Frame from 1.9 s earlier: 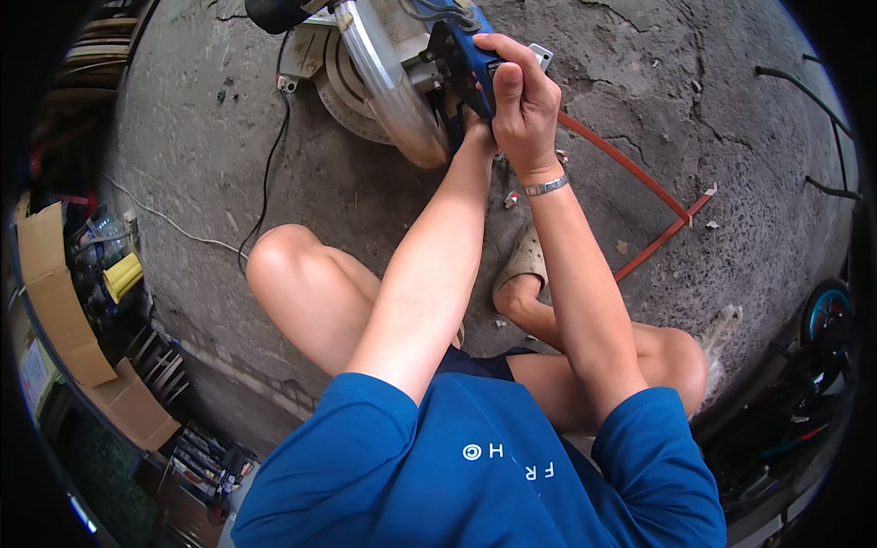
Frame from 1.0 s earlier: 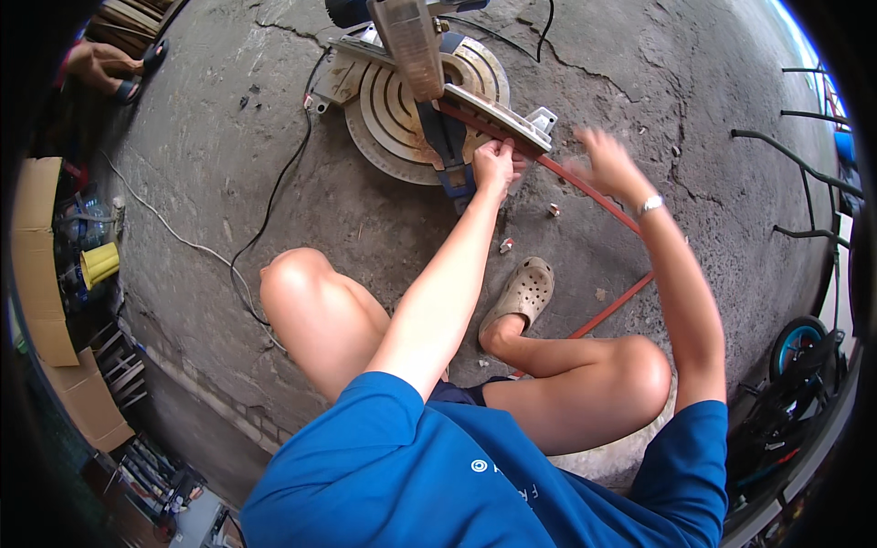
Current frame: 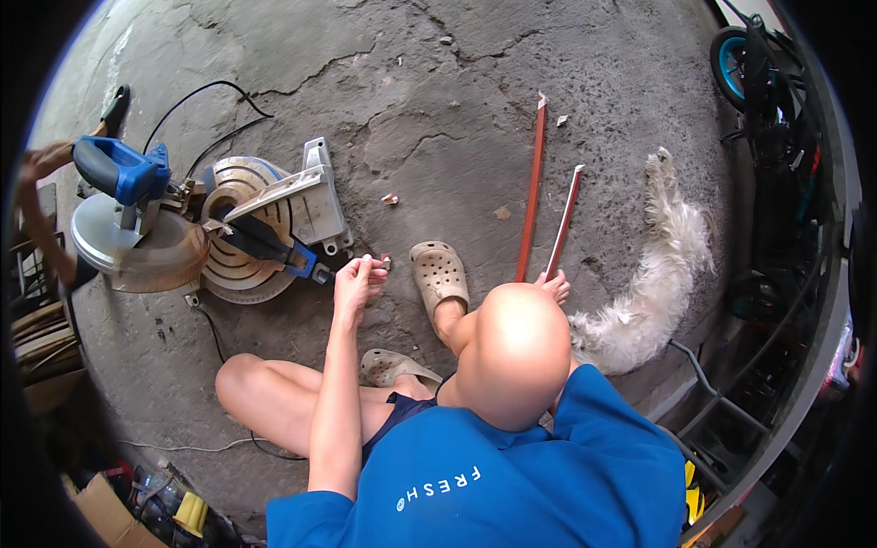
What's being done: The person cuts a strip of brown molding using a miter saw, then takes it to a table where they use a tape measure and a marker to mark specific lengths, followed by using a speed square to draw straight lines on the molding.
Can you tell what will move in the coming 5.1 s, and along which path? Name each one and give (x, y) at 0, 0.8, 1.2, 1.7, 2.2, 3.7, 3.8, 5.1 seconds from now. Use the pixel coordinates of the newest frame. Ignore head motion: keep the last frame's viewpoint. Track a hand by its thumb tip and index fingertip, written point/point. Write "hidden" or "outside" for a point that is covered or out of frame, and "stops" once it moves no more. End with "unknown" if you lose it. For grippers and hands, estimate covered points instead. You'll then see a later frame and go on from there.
blue and silver miter saw: (199, 226) (199, 226) (199, 226) (199, 226) (199, 226) (199, 237) (199, 234) (210, 243)
brown molding strip: (562, 230) (380, 277) stops
brown molding strip: (532, 199) (437, 231) (395, 230) (365, 208) (338, 185) (347, 181) (347, 181) (375, 174)
left hand: (369, 254)/(380, 265) (410, 225)/(415, 229) (247, 230)/(227, 239) (229, 258)/(231, 270) (322, 184)/(338, 187) (314, 192)/(327, 186) (313, 191)/(326, 186) (300, 179)/(310, 173)
right hand: (546, 274)/(561, 272) (539, 254)/(547, 251) (513, 238)/(518, 227) (449, 196)/(455, 185) (415, 165)/(421, 154) (112, 111)/(127, 99) (96, 124)/(110, 111) (150, 183)/(153, 181)

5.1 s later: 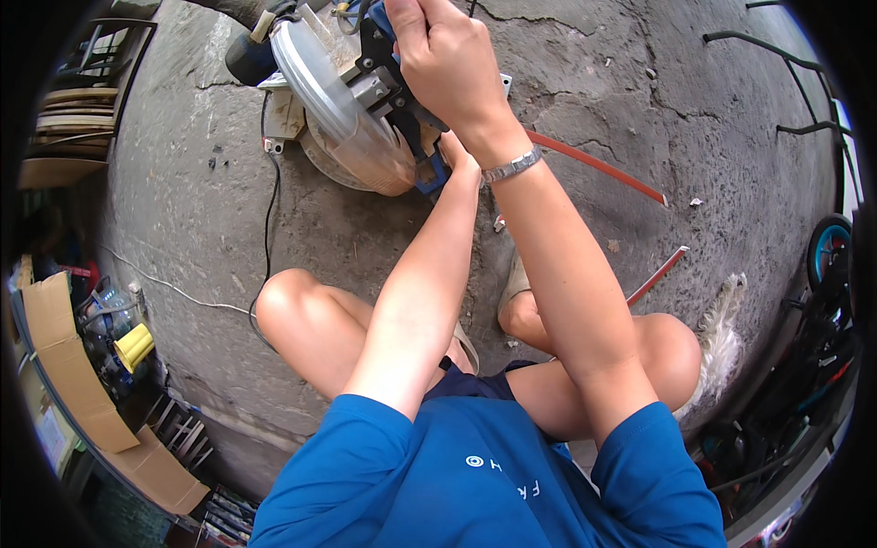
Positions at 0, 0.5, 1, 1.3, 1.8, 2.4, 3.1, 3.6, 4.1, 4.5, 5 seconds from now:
blue and silver miter saw: (363, 99) (373, 108) (380, 105) (380, 109) (379, 111) (386, 114) (358, 88) (351, 75) stops
brown molding strip: (644, 288) (644, 288) (644, 288) (644, 288) (644, 288) (644, 288) (644, 288) (644, 288) (644, 288) (644, 288) (633, 308)
brown molding strip: (562, 148) (556, 146) (559, 147) (556, 146) (558, 147) (563, 148) (538, 135) (542, 168) (571, 232) (606, 234) (626, 56)
left hand: (473, 100)/(485, 101) (465, 103)/(477, 101) (470, 102)/(480, 98) (468, 104)/(477, 98) (459, 110)/(466, 101) (456, 110)/(463, 100) (477, 113)/(475, 116) (508, 158)/(510, 159) (573, 242)/(584, 220) (620, 257)/(637, 239) (523, 11)/outside
right hand: outside (420, 50)/(415, 43) (438, 64)/(429, 52) (440, 74)/(432, 61) (454, 88)/(441, 72) (470, 103)/(452, 79) outside (570, 186)/(574, 174) (599, 284)/(610, 290) (618, 291)/(628, 296) (591, 321)/(602, 328)

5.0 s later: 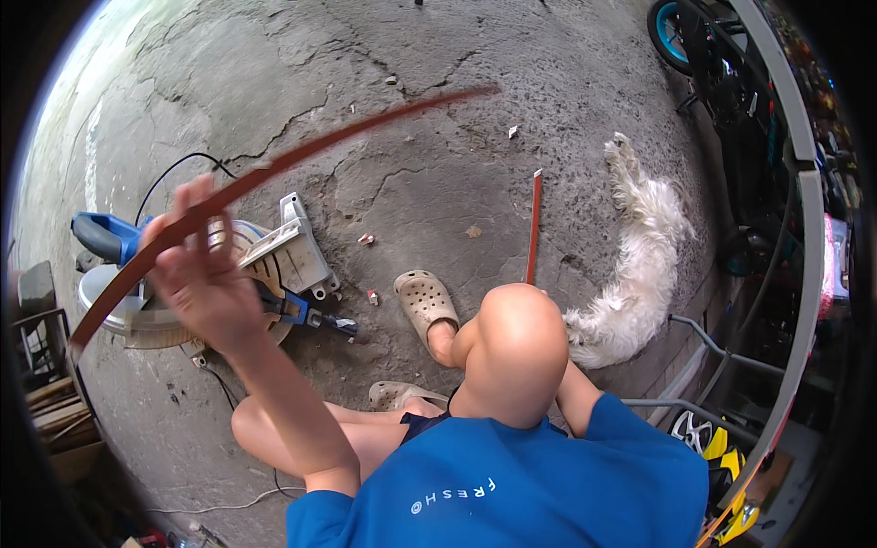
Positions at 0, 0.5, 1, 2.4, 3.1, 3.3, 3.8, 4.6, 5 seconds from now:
brown molding strip: (533, 253) (524, 230) (600, 54) (819, 176) stops
brown molding strip: (226, 196) (46, 207) hidden hidden hidden hidden hidden hidden (758, 160)
small piece of masking tape: hidden hidden hidden hidden hidden hidden (718, 262) (792, 236) (792, 236)
right hand: (510, 295)/(525, 290) (532, 300)/(536, 299) (723, 322)/(727, 289) unknown

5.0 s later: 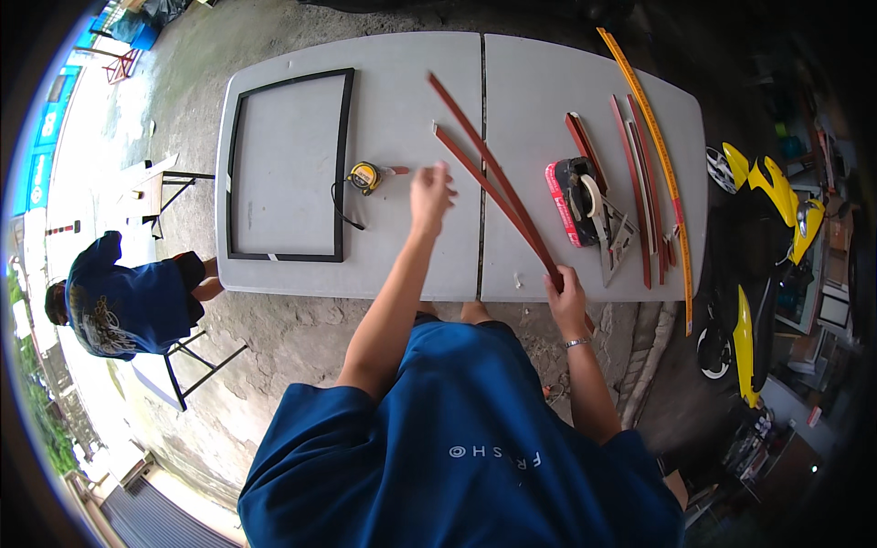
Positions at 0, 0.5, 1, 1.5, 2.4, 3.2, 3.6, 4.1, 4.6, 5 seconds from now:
brown molding strip: (504, 208) (496, 210) hidden (303, 367) (339, 329) (399, 299) (163, 353) (345, 263) (336, 270) (318, 269)
brown molding strip: (500, 178) (531, 185) (536, 177) (555, 215) (555, 215) (555, 215) (548, 202) stops
small piece of masking tape: hidden hidden hidden (378, 268) (424, 293) (537, 281) (547, 284) stops
left hand: (444, 163)/(447, 167) (469, 171)/(465, 175) (93, 344)/(192, 200) (323, 356)/(317, 346) (349, 328)/(337, 302) (395, 300)/(398, 267) (68, 376)/(51, 296) (273, 257)/(282, 240) (210, 240)/(224, 240) (199, 217)/(206, 225)
right hand: (547, 276)/(559, 264) (567, 269)/(574, 262) (569, 232)/(569, 233) (374, 319)/(370, 279) (423, 318)/(428, 320) (541, 285)/(536, 300) (562, 285)/(560, 290) (464, 280)/(466, 261) (469, 310)/(476, 302) (466, 326)/(477, 318)

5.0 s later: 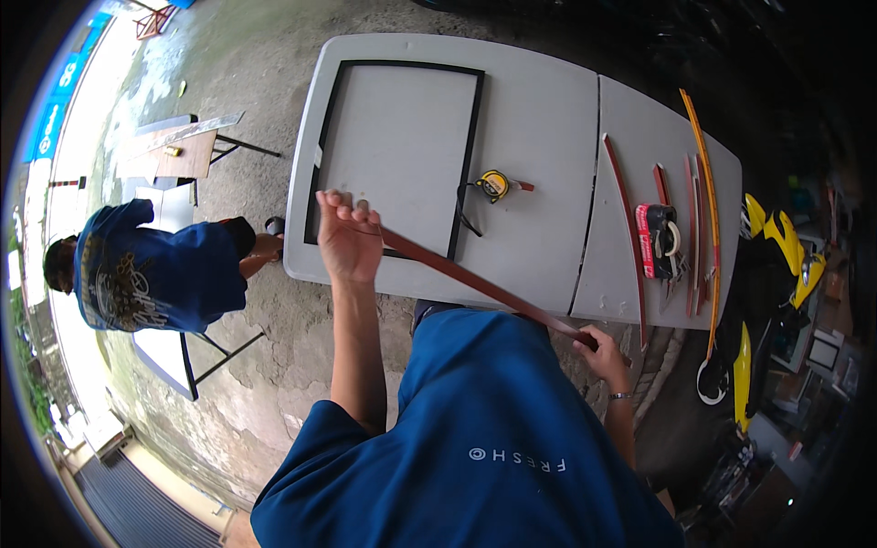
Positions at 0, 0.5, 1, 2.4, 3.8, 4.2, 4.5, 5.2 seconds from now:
brown molding strip: (466, 277) (627, 137) (522, 276) (557, 273) stops
yellow and black tape measure: (493, 185) (493, 185) (493, 185) (497, 186) (461, 262) stops
white marker with red end: hidden hidden hidden (703, 306) (624, 304) (617, 299) (619, 298) (584, 298)
left hand: (322, 194)/(338, 206) (597, 164)/(591, 124) (469, 276)/(477, 264) (492, 205)/(471, 174) (461, 261)/(429, 245) stops
right hand: (575, 340)/(582, 332) (503, 206)/(511, 188) (670, 302)/(672, 302) (701, 300)/(703, 298) (618, 287)/(617, 287) (613, 281)/(613, 281) (621, 279)/(621, 277) (570, 285)/(569, 285)

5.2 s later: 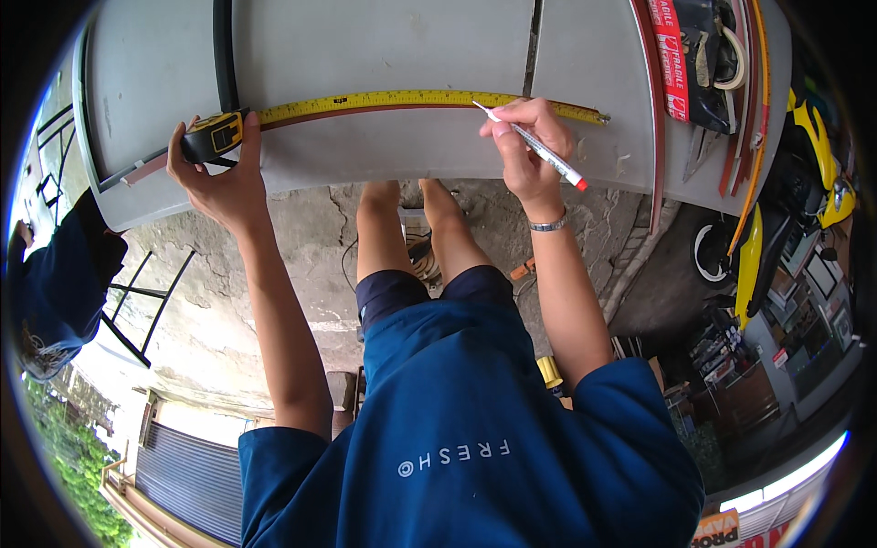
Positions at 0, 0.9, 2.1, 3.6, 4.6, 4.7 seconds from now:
brown molding strip: (367, 110) (367, 110) (332, 108) outside stops
brown molding strip: (658, 89) (658, 89) (658, 89) outside (311, 128) (313, 124)
yellow and black tape measure: (214, 136) (215, 137) (107, 235) (176, 277) (72, 286) (68, 287)
white marker with red end: (537, 147) (535, 144) (554, 117) (651, 80) (333, 127) (339, 120)
left hand: (254, 115)/(183, 125) (256, 115)/(184, 125) (114, 203)/(100, 233) (170, 256)/(174, 268) (65, 268)/(71, 273) (63, 268)/(70, 274)
right hand: (500, 117)/(497, 118) (498, 114)/(496, 122) (532, 120)/(543, 82) (643, 62)/(661, 37) (329, 72)/(348, 87) (333, 69)/(348, 87)

